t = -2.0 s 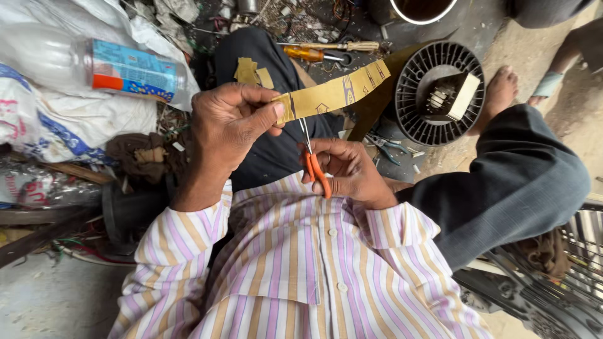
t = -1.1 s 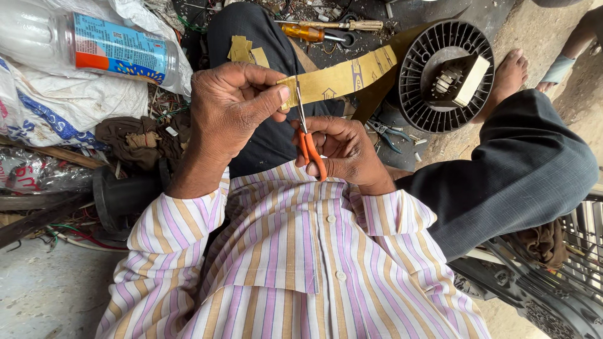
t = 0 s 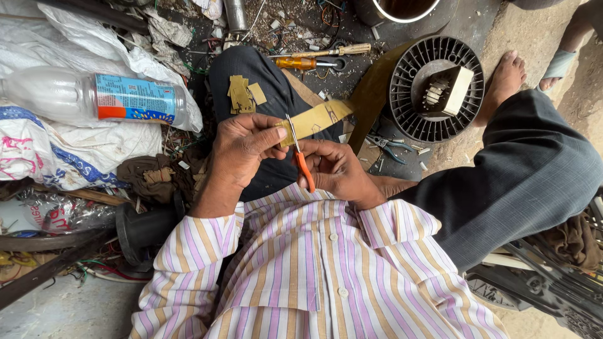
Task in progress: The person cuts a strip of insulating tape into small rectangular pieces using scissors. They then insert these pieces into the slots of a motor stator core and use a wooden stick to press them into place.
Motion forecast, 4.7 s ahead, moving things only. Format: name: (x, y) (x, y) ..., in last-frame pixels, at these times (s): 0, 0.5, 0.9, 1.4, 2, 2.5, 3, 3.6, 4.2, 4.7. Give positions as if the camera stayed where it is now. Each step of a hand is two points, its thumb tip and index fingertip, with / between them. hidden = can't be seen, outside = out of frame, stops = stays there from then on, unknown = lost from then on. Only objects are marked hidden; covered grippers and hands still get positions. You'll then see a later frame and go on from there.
orange-handled scissors: (300, 158) (293, 180) (291, 183) (291, 183) (291, 183) (291, 183) (291, 183) (291, 183) (288, 177) (291, 201)
long yellow insulating strip: (320, 117) (311, 55) (294, 53) (299, 62) (306, 102) (369, 120) (369, 115) (367, 111) (333, 99) (320, 106)
small yellow rectangular tape piece: (285, 133) (228, 89) (206, 92) (207, 134) (265, 123) (306, 135) (309, 131) (303, 130) (282, 121) (270, 122)
left hand: (280, 129)/(281, 125) (228, 89)/(226, 82) (200, 86)/(197, 79) (207, 136)/(203, 131) (266, 124)/(253, 103) (304, 133)/(301, 122) (302, 129)/(303, 119) (299, 125)/(299, 117) (278, 113)/(275, 107) (267, 114)/(265, 110)
right hand: (302, 182)/(293, 149) (304, 194)/(293, 180) (303, 88)/(304, 70) (306, 69)/(310, 62) (307, 174)/(301, 143) (319, 136)/(320, 121) (321, 132)/(321, 120) (314, 145)/(312, 135) (300, 195)/(289, 166) (301, 224)/(276, 184)

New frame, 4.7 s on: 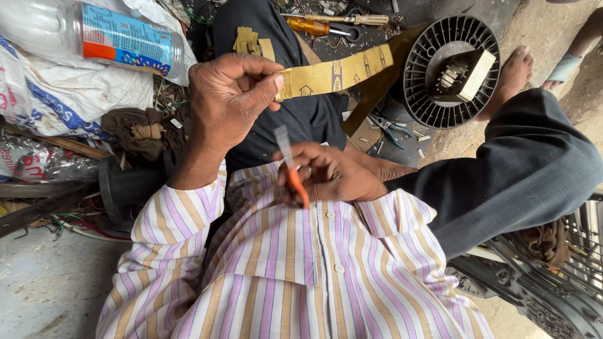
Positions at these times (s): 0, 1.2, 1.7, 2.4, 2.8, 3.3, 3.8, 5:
orange-handled scissors: (292, 173) (309, 131) (307, 139) (301, 145) stops
long yellow insulating strip: (337, 75) (348, 93) (336, 59) (336, 59) (345, 53) (398, 63) (412, 90) (399, 97)
small yellow rectangular tape piece: (284, 84) (303, 100) (277, 88) (224, 49) (308, 97) (298, 82) (301, 88) (300, 95)
left hand: (280, 75)/(279, 70) (299, 93)/(299, 88) (271, 80)/(271, 73) (224, 41)/(218, 30) (303, 95)/(305, 90) (286, 84)/(282, 68) (300, 87)/(293, 73) (298, 91)/(297, 84)
right hand: (301, 198)/(279, 154) (305, 163)/(298, 120) (307, 166)/(303, 120) (317, 53)/(311, 81) (306, 52)/(309, 81) (337, 77)/(328, 71) (328, 87)/(335, 81) (312, 99)/(328, 83)

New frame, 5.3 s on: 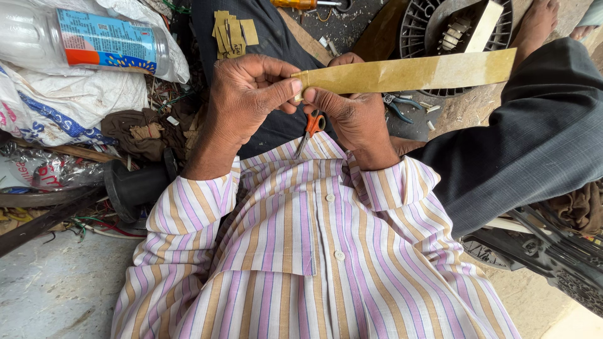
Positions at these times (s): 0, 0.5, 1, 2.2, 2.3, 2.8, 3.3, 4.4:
long yellow insulating strip: (407, 73) (392, 49) (388, 29) (402, 72) (395, 52) (366, 9) (369, 10) (379, 62)
small yellow rectangular tape piece: (300, 86) (285, 76) (267, 69) (298, 91) (298, 91) (216, 42) (206, 64) (294, 83)
left hand: (298, 81)/(295, 74) (281, 71)/(279, 62) (260, 65)/(256, 56) (295, 88)/(293, 81) (293, 89)/(292, 81) (211, 34)/(208, 28) (199, 59)/(195, 55) (291, 79)/(283, 68)
right hand: (314, 90)/(327, 72) (319, 138)/(307, 124) (319, 136)/(315, 115) (313, 147)/(304, 110) (312, 146)/(303, 110) (313, 149)/(307, 139) (331, 34)/(351, 39) (310, 92)/(306, 81)

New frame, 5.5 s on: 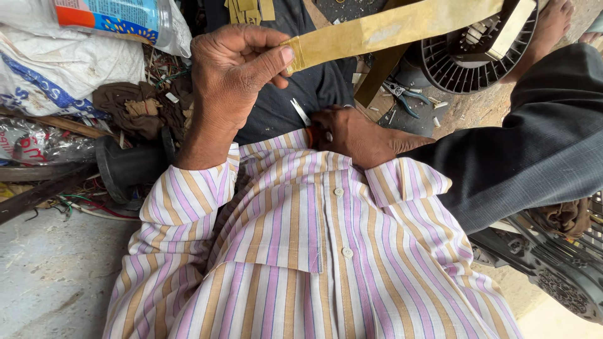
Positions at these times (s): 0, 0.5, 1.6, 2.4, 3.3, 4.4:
orange-handled scissors: (309, 130) (312, 119) (312, 107) (319, 116) (335, 106) (335, 106)
long yellow insulating strip: (391, 27) (381, 23) (402, 48) (344, 26) (384, 54) (403, 64)
small yellow rectangular tape piece: (292, 56) (283, 47) (298, 72) (222, 23) (299, 67) (317, 71)
left hand: (289, 47)/(286, 39) (280, 38)/(275, 29) (293, 69)/(291, 60) (222, 15)/(217, 5) (298, 66)/(293, 45) (314, 68)/(313, 57)
right hand: (320, 141)/(314, 119) (319, 148)/(307, 102) (316, 137)/(306, 91) (322, 131)/(322, 115) (344, 66)/(337, 63) (334, 76)/(333, 62)

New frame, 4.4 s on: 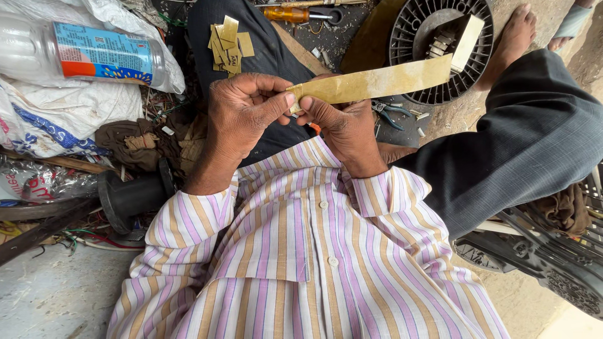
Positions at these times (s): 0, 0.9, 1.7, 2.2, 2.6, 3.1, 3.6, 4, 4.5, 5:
orange-handled scissors: (315, 127) (313, 122) (301, 134) (300, 134) (301, 133) (300, 134) (295, 133) (291, 151) (297, 143) (297, 143)
long yellow insulating strip: (372, 84) (341, 54) (356, 72) (358, 64) (360, 78) (349, 69) (346, 93) (300, 86) (358, 110) (368, 110)
small yellow rectangular tape piece: (294, 98) (259, 83) (276, 93) (277, 94) (282, 98) (281, 102) (281, 109) (221, 94) (228, 77) (254, 84)
left hand: (290, 95)/(289, 86) (254, 80)/(250, 71) (272, 89)/(267, 80) (272, 90)/(268, 81) (275, 94)/(274, 86) (275, 99)/(274, 91) (277, 104)/(273, 97) (217, 89)/(210, 86) (227, 73)/(222, 70) (241, 78)/(237, 70)
right hand: (308, 101)/(307, 88) (319, 129)/(317, 115) (305, 168)/(294, 122) (305, 162)/(293, 122) (304, 159)/(295, 118) (303, 158)/(294, 119) (297, 160)/(287, 126) (305, 162)/(292, 148) (322, 99)/(315, 97) (329, 98)/(327, 89)

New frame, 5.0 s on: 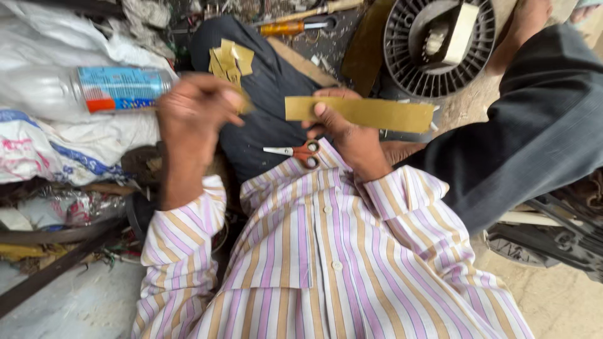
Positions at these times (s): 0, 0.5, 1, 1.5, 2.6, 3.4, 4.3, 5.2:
orange-handled scissors: (297, 152) (297, 152) (297, 152) (297, 152) (292, 143) (291, 137) (293, 153) (289, 167)
long yellow insulating strip: (360, 112) (373, 110) (377, 114) (365, 111) (321, 76) (331, 74) (297, 79) (345, 108)
small yellow rectangular tape piece: (241, 101) (300, 118) (304, 119) (292, 119) (254, 100) (266, 103) (227, 104) (194, 57)
left hand: (228, 97)/(224, 89) (296, 116)/(291, 107) (299, 116)/(299, 110) (290, 115)/(287, 108) (249, 96)/(244, 90) (260, 100)/(257, 95) (225, 103)/(218, 102) (194, 60)/(192, 55)
right hand: (317, 106)/(316, 96) (311, 121)/(315, 103) (315, 123)/(318, 106) (304, 130)/(307, 109) (299, 179)/(284, 136) (296, 164)/(286, 126) (308, 173)/(288, 149) (316, 109)/(311, 107)

